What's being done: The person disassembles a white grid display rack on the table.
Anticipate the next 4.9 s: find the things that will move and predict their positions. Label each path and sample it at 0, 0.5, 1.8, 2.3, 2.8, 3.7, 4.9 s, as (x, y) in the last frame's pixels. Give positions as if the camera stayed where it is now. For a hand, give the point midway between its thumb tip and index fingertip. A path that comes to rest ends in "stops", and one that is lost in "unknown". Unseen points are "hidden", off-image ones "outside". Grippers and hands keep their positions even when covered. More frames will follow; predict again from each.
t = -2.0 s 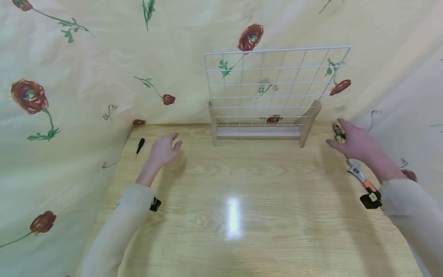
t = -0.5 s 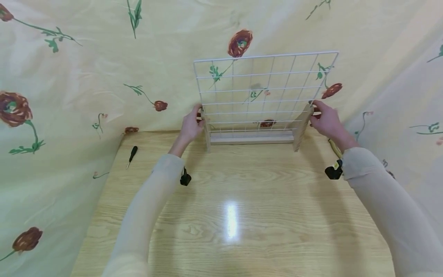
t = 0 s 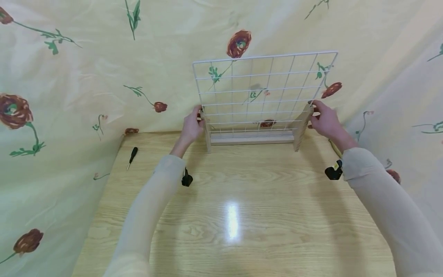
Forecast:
white wire grid panel: (258, 102) (258, 102) (255, 110) (254, 112) (253, 115) (248, 120) (241, 127)
wooden rack stand: (252, 138) (252, 139) (251, 146) (250, 148) (249, 150) (245, 154) (240, 159)
left hand: (210, 113) (210, 114) (206, 123) (204, 127) (203, 130) (198, 138) (192, 147)
right hand: (317, 109) (317, 110) (316, 116) (315, 118) (314, 118) (309, 122) (302, 124)

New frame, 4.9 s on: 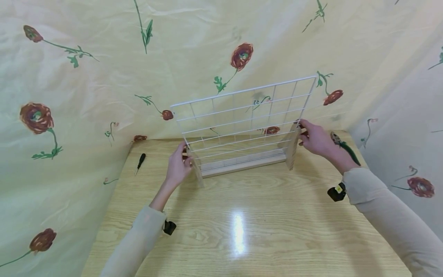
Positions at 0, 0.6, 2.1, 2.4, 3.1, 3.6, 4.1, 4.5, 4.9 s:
white wire grid panel: (245, 132) (241, 134) (229, 137) (227, 139) (223, 140) (219, 142) (215, 143) (210, 145) (207, 146)
wooden rack stand: (244, 164) (242, 166) (233, 168) (232, 170) (229, 171) (226, 172) (222, 173) (219, 174) (216, 176)
left hand: (197, 152) (194, 154) (184, 161) (182, 163) (177, 166) (172, 169) (168, 171) (165, 173) (161, 175)
right hand: (304, 130) (301, 130) (290, 131) (287, 131) (281, 132) (278, 132) (274, 133) (270, 134) (267, 134)

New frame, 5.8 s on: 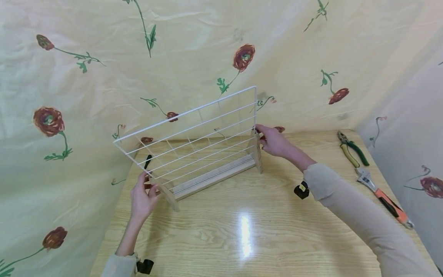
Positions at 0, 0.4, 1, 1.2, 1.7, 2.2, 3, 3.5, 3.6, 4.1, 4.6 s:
white wire grid panel: (204, 149) (202, 149) (201, 150) (200, 151) (197, 152) (194, 153) stops
wooden rack stand: (215, 178) (214, 178) (211, 179) (211, 179) (208, 180) (206, 181) (201, 182) stops
left hand: (160, 180) (158, 181) (156, 183) (155, 184) (152, 187) stops
right hand: (264, 134) (261, 135) (258, 134) (257, 134) (254, 135) (250, 135) (229, 146) (198, 154) (197, 153) (193, 150) (194, 149)

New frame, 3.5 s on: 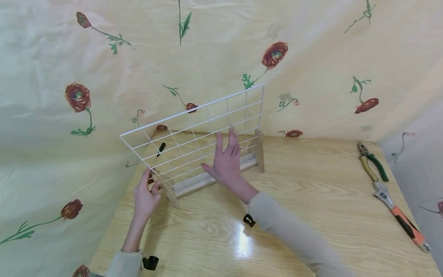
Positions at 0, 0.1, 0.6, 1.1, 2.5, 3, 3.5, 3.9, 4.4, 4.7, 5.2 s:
white wire grid panel: (210, 148) (209, 148) (210, 147) (210, 147) (211, 146) (209, 141) (206, 133) (204, 127) (202, 117) (201, 111) (200, 99)
right hand: (216, 149) (215, 147) (212, 144) (213, 143) (215, 141) (214, 137) (212, 131) (210, 127) (208, 118) (206, 114) (203, 104)

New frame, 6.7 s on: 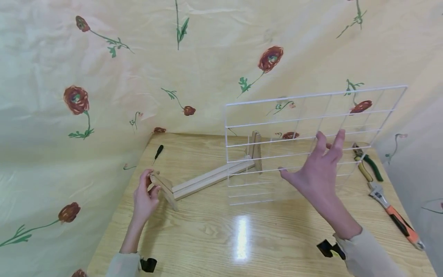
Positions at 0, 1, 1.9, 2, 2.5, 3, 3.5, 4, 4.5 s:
white wire grid panel: (299, 152) (306, 166) (304, 168) (304, 169) (303, 169) (303, 169) (299, 171) stops
wooden rack stand: (214, 177) (214, 178) (211, 178) (211, 178) (209, 178) (208, 180) (205, 179) stops
left hand: (163, 178) (162, 182) (160, 185) (161, 185) (160, 188) (160, 194) (160, 196) stops
right hand: (307, 153) (317, 162) (313, 165) (314, 165) (313, 165) (312, 167) (308, 168) stops

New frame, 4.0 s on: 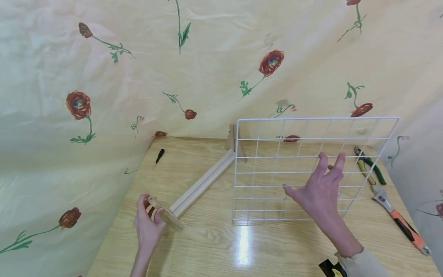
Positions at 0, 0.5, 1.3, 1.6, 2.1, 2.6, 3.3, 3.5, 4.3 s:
wooden rack stand: (205, 182) (203, 182) (202, 181) (202, 181) (200, 180) (198, 179) (196, 178) stops
left hand: (161, 202) (162, 203) (162, 203) (162, 203) (163, 203) (164, 205) (168, 207) (170, 205) (174, 204)

